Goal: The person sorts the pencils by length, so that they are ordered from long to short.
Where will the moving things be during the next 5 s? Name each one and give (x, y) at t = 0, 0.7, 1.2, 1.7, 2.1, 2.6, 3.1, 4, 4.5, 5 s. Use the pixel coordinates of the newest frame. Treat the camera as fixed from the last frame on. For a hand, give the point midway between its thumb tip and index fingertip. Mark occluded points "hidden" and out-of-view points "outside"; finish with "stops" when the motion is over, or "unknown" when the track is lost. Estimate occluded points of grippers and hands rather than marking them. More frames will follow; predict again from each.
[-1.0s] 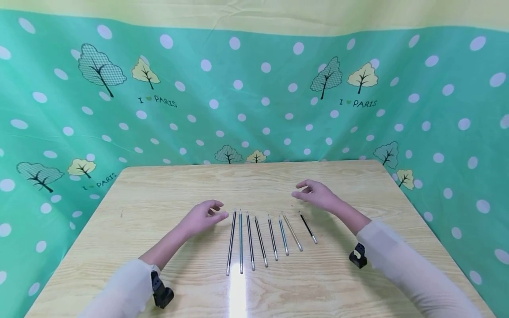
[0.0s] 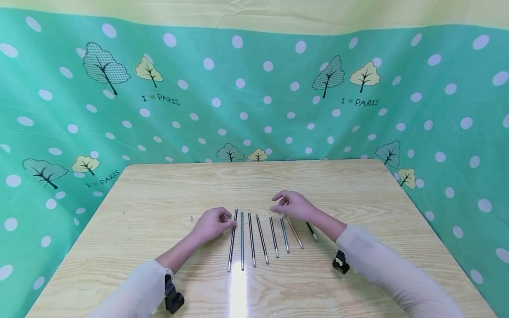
right hand: (269, 205) (253, 215) (249, 218) (247, 220) (242, 221) (237, 223) (238, 223) (238, 228) stops

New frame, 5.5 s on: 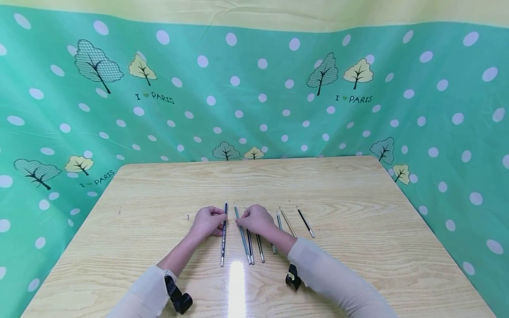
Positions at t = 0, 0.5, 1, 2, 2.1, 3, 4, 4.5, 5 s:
long dark blue pencil: (224, 234) (224, 234) (223, 233) (227, 224) (228, 223) (238, 211) (242, 207) stops
long teal pencil: (242, 232) (242, 227) (244, 226) (251, 217) (252, 216) (259, 203) (268, 200) stops
left hand: (222, 217) (222, 216) (220, 216) (223, 204) (224, 202) (233, 191) (237, 186) stops
right hand: (236, 225) (234, 219) (236, 216) (242, 206) (243, 205) (252, 193) (262, 188) stops

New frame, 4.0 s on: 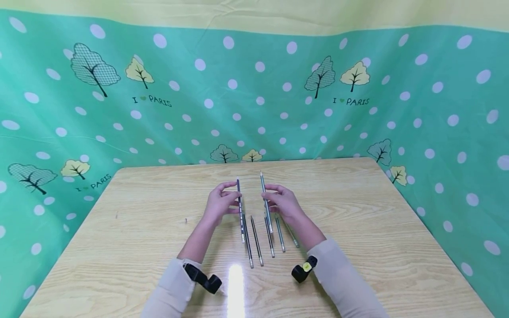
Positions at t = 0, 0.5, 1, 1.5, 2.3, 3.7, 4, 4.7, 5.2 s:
long dark blue pencil: (240, 210) (240, 208) (238, 207) (231, 200) (220, 188) (214, 199) stops
left hand: (235, 189) (234, 188) (232, 186) (224, 181) (213, 171) (211, 183) stops

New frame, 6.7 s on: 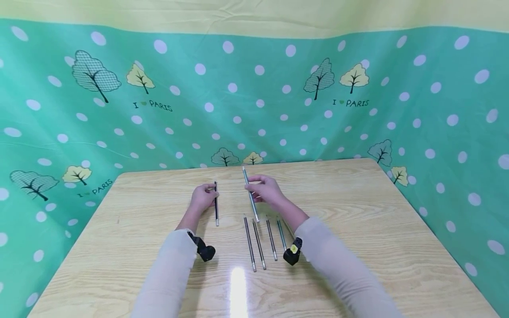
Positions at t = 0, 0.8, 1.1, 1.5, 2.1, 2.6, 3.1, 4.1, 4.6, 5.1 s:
long teal pencil: (251, 193) (242, 192) (240, 193) (237, 194) (234, 195) (230, 197) (228, 199) (224, 200) stops
right hand: (243, 184) (234, 182) (233, 183) (230, 184) (227, 187) (224, 188) (222, 189) (219, 190) stops

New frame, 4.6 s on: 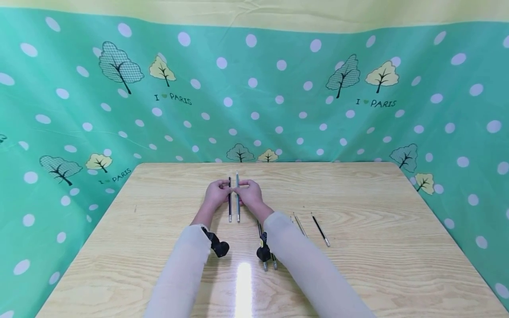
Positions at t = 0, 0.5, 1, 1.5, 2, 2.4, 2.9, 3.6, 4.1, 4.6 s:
right hand: (233, 187) (230, 188) (230, 188) (230, 188) (230, 189) (230, 188) (236, 185) (244, 184) (250, 186) (255, 187)

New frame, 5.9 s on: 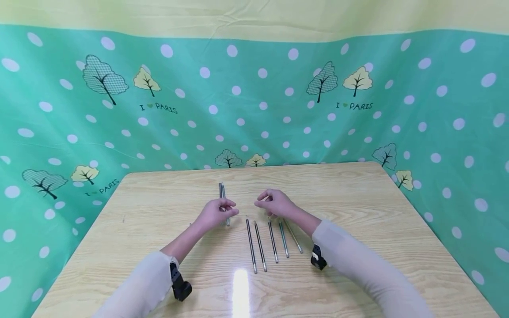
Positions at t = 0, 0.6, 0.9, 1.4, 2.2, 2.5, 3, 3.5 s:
black striped pencil: (251, 245) (251, 245) (251, 245) (251, 245) (247, 242) (244, 242) (242, 244) (240, 243)
left hand: (233, 210) (241, 224) (241, 228) (244, 232) (246, 233) (245, 234) (243, 233) (241, 233)
right hand: (254, 203) (257, 213) (256, 216) (256, 226) (254, 236) stops

